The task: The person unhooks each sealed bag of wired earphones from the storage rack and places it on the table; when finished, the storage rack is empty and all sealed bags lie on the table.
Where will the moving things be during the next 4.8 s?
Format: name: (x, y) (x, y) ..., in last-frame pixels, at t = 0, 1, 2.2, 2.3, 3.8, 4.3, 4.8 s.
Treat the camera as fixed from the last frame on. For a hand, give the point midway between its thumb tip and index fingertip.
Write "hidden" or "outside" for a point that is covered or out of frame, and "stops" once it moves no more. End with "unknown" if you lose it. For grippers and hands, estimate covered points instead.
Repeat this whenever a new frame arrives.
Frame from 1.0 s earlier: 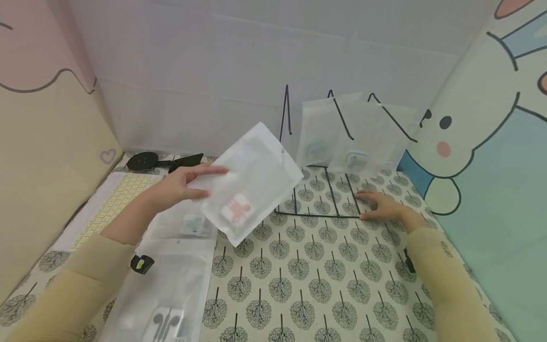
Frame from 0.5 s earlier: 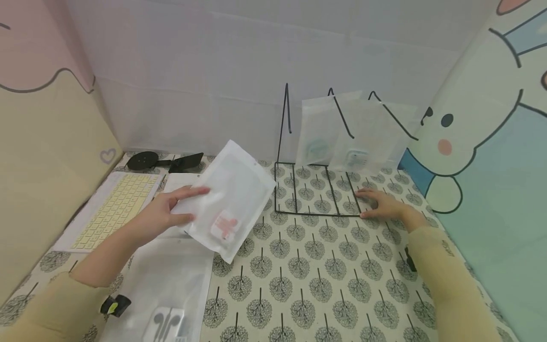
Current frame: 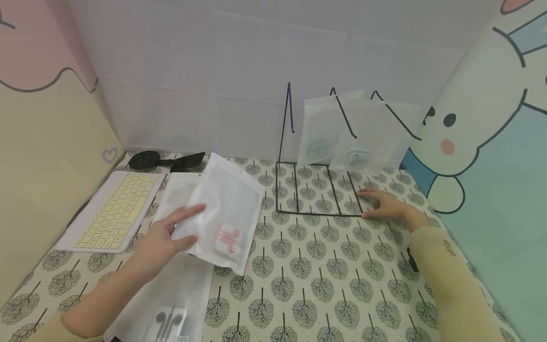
white sealed bag with pink earphones: (221, 214) (254, 242) (254, 262) stops
left hand: (200, 222) (237, 249) (226, 267) (226, 269) (291, 169) (306, 160) (311, 158)

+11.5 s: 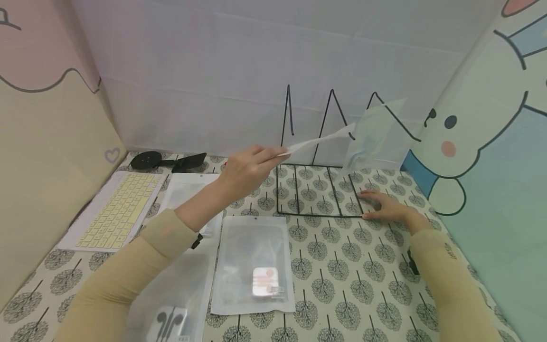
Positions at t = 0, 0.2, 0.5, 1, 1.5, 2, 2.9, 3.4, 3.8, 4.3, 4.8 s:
white sealed bag with teal earphones: (316, 142) (317, 143) (318, 145) (321, 147) (319, 153) (294, 164) (231, 165) (251, 184) (270, 202) (290, 220) (315, 245)
left hand: (280, 157) (280, 159) (280, 161) (282, 165) (283, 170) (258, 178) (208, 177) (226, 193) (247, 209) (278, 227) (304, 246)

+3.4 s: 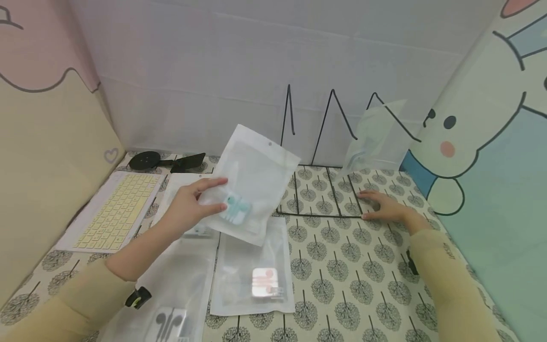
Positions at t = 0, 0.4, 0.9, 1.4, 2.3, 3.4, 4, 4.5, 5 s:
white sealed bag with teal earphones: (250, 184) (269, 202) (290, 221) (314, 245) (328, 261) (331, 268) stops
left hand: (226, 194) (247, 210) (277, 228) (304, 247) (310, 266) (302, 274) (298, 227) (286, 202) (279, 199)

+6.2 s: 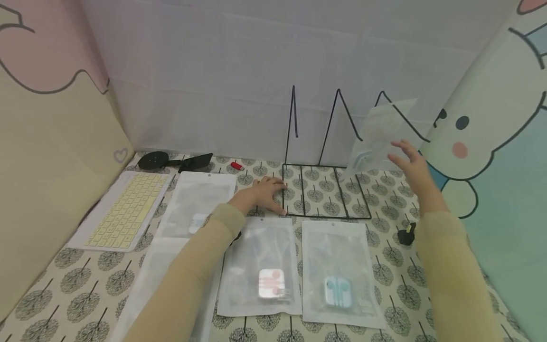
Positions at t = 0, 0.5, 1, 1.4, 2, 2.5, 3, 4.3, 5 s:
glossy sealed bag with teal earphones: (380, 136) (379, 136) (381, 137) (382, 140) (392, 149) (400, 158) (413, 165) (441, 182) (455, 203)
right hand: (390, 148) (390, 134) (380, 147) (379, 155) (393, 161) (403, 169) (419, 174) (456, 187) (471, 204)

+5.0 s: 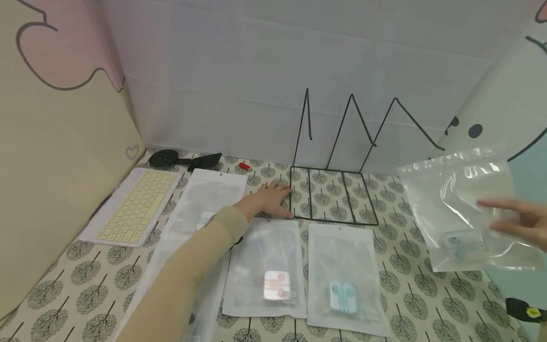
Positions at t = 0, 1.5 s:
glossy sealed bag with teal earphones: (466, 212) (433, 279)
right hand: (483, 213) (442, 270)

